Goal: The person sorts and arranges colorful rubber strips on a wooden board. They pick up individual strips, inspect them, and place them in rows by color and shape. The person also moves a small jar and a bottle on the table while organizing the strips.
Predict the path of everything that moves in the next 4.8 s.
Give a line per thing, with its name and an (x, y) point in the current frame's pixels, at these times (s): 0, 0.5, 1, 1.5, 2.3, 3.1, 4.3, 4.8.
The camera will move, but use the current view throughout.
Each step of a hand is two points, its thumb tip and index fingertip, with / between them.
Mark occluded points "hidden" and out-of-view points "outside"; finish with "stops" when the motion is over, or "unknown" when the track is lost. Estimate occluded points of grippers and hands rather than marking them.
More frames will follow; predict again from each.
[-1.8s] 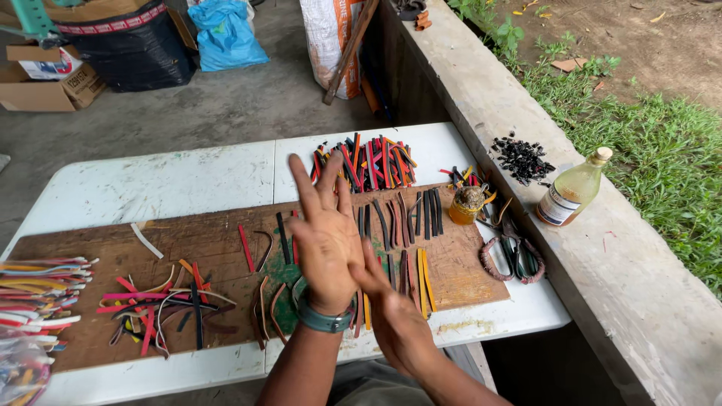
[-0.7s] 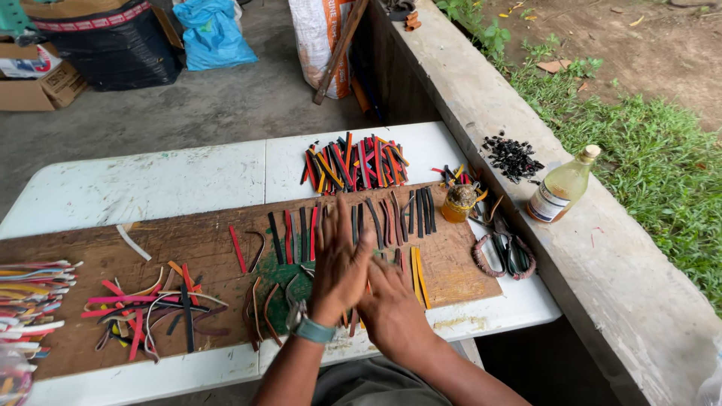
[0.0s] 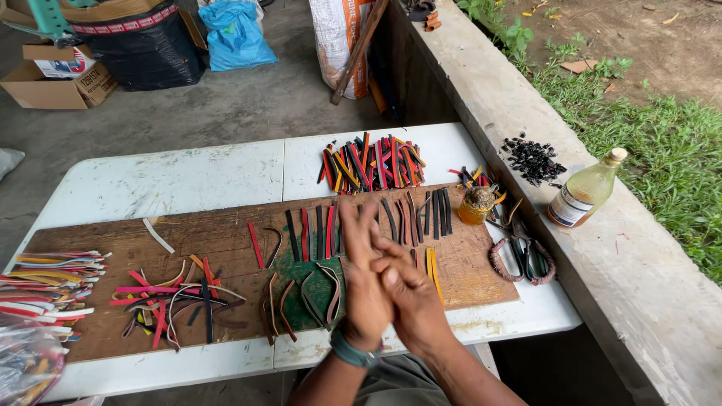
left hand: (323, 259)/(330, 184) (362, 234)/(342, 194) (356, 243)/(387, 195) (321, 227)/(329, 188) (348, 235)/(349, 211) (359, 232)/(349, 212) (327, 233)/(325, 201) (315, 233)/(336, 188)
right hand: (388, 280)/(370, 276) (379, 331)/(375, 275) (392, 282)/(387, 282) (378, 289)/(362, 263) (390, 284)/(370, 240) (385, 300)/(370, 271) (341, 339)/(367, 244) (396, 302)/(386, 233)

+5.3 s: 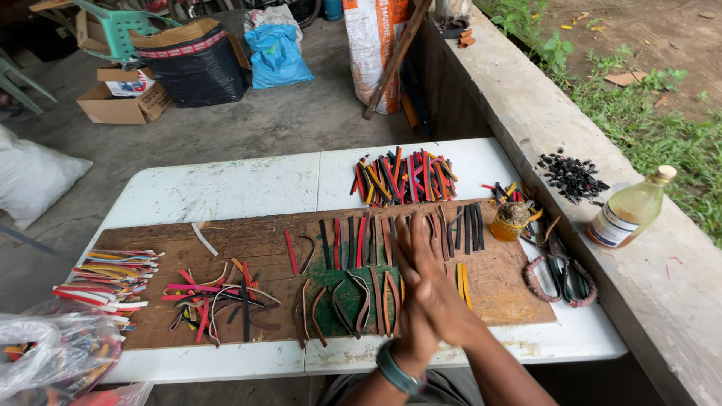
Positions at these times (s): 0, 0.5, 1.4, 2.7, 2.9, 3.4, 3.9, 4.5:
left hand: (406, 271)/(396, 224) (305, 226)/(309, 201) (405, 293)/(403, 289) (452, 379)/(450, 367) (435, 382)/(434, 370) (435, 391)/(434, 376) (428, 392)/(444, 376) (456, 385)/(471, 390)
right hand: (424, 292)/(419, 223) (483, 295)/(418, 271) (423, 358)/(426, 286) (523, 282)/(517, 267) (522, 272)/(513, 264) (520, 265)/(514, 258) (518, 265)/(517, 253) (510, 261)/(506, 254)

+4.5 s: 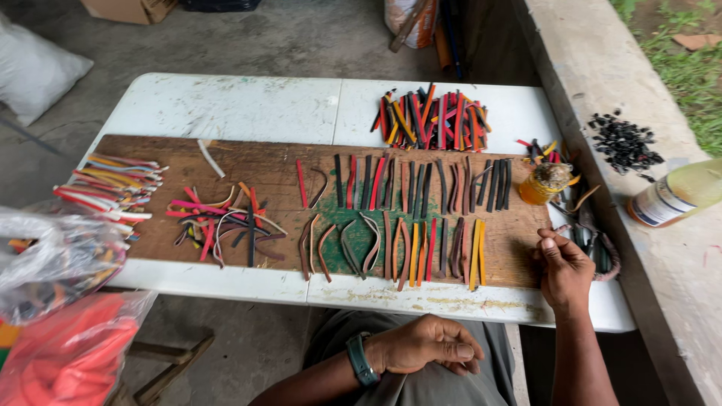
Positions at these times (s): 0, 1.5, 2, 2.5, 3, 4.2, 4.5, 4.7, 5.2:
black rubber strip: (508, 184) (508, 184) (508, 184) (512, 198) (557, 200) (446, 275) (438, 274) (440, 280) (434, 277)
yellow rubber strip: (483, 253) (483, 253) (483, 253) (483, 253) (483, 253) (496, 267) (490, 263) (493, 267) (527, 259)
loose tangle of multicolored rubber strips: (223, 221) (232, 212) (229, 210) (241, 221) stops
left hand: (467, 352)/(480, 360) (205, 178)/(210, 165) (246, 231)/(246, 222) (242, 217)/(233, 208) (398, 281)/(403, 273) (442, 291)/(436, 276) (439, 291)/(430, 270) stops
right hand: (545, 241)/(542, 233) (545, 249)/(547, 251) (503, 239)/(519, 211) (510, 223)/(512, 215) (574, 235)/(576, 232) (498, 249)/(504, 229) (497, 242)/(507, 235) (506, 242)/(514, 236) (564, 265)/(564, 260)

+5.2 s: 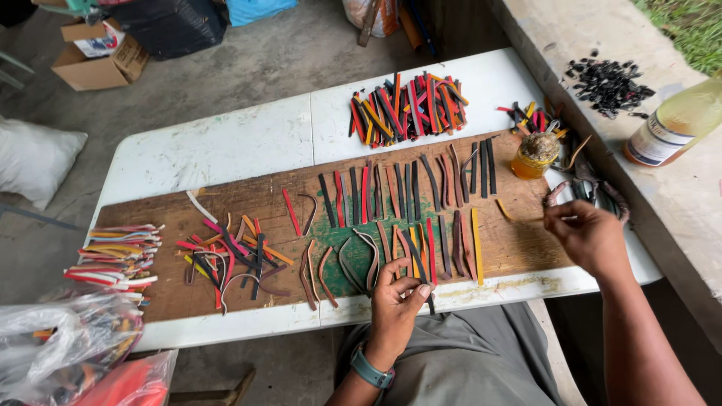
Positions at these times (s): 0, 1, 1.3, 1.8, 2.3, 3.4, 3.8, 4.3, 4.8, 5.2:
black rubber strip: (420, 270) (412, 266) (419, 269) (412, 268) (404, 263) (417, 276) (410, 272) (420, 270) (423, 267) (424, 266)
yellow rubber strip: (519, 221) (467, 227) (476, 232) (458, 225) (444, 249) (463, 238) (485, 231) (440, 263) stops
left hand: (430, 286)/(415, 261) (411, 286)/(404, 254) (422, 286)/(413, 269) (414, 282)/(412, 271) (405, 278)/(404, 265) (421, 289)/(418, 260) (416, 284)/(415, 259) (422, 283)/(423, 243) (427, 281)/(423, 237) (428, 289)/(423, 236)
right hand: (555, 219)/(554, 213) (481, 260)/(460, 235) (489, 257)/(461, 229) (465, 258)/(453, 236) (471, 253)/(463, 239) (473, 256)/(464, 234) (490, 246)/(484, 223) (442, 291)/(433, 248) stops

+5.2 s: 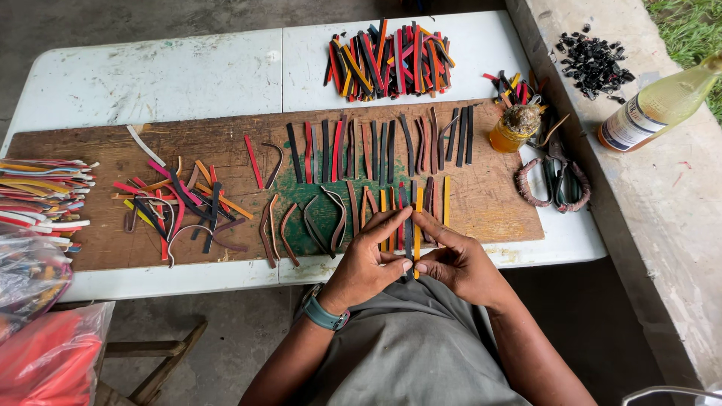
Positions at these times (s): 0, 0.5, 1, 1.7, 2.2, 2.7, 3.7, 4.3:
black rubber strip: (407, 238) (402, 228) (405, 223) (412, 224) (413, 224) (417, 230) (407, 229) (409, 228)
yellow rubber strip: (417, 233) (420, 229) (424, 227) (424, 225) (421, 221) (421, 225) (442, 225) (436, 223)
left hand: (407, 261)/(410, 206) (408, 255)/(403, 198) (410, 260)/(406, 195) (414, 260)/(414, 196) (411, 248)/(408, 190) (415, 249)/(416, 193) (407, 241)/(390, 190) (409, 251)/(399, 194)
right hand: (418, 269)/(415, 217) (418, 264)/(417, 216) (425, 274)/(425, 214) (426, 273)/(440, 194) (429, 251)/(454, 191) (428, 254)/(449, 196) (432, 248)/(440, 220) (429, 251)/(438, 227)

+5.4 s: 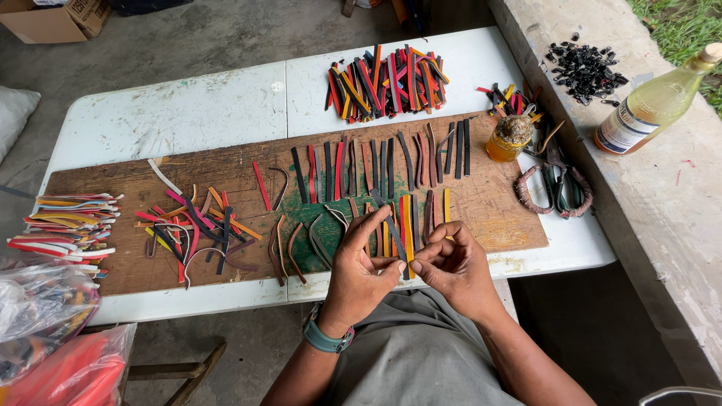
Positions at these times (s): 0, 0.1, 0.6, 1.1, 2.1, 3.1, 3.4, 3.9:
black rubber strip: (396, 237) (396, 237) (398, 240) (405, 244) stops
left hand: (400, 262)/(388, 206) (401, 263)/(390, 207) (403, 264)/(395, 208) (408, 271)/(407, 216) (405, 252)/(405, 214) (401, 246)/(396, 213) (403, 247)/(399, 216) (403, 250)/(401, 218)
right hand: (418, 265)/(433, 241) (418, 264)/(432, 241) (415, 268)/(429, 245) (420, 260)/(432, 227) (416, 260)/(430, 236) (425, 245)/(437, 229) stops

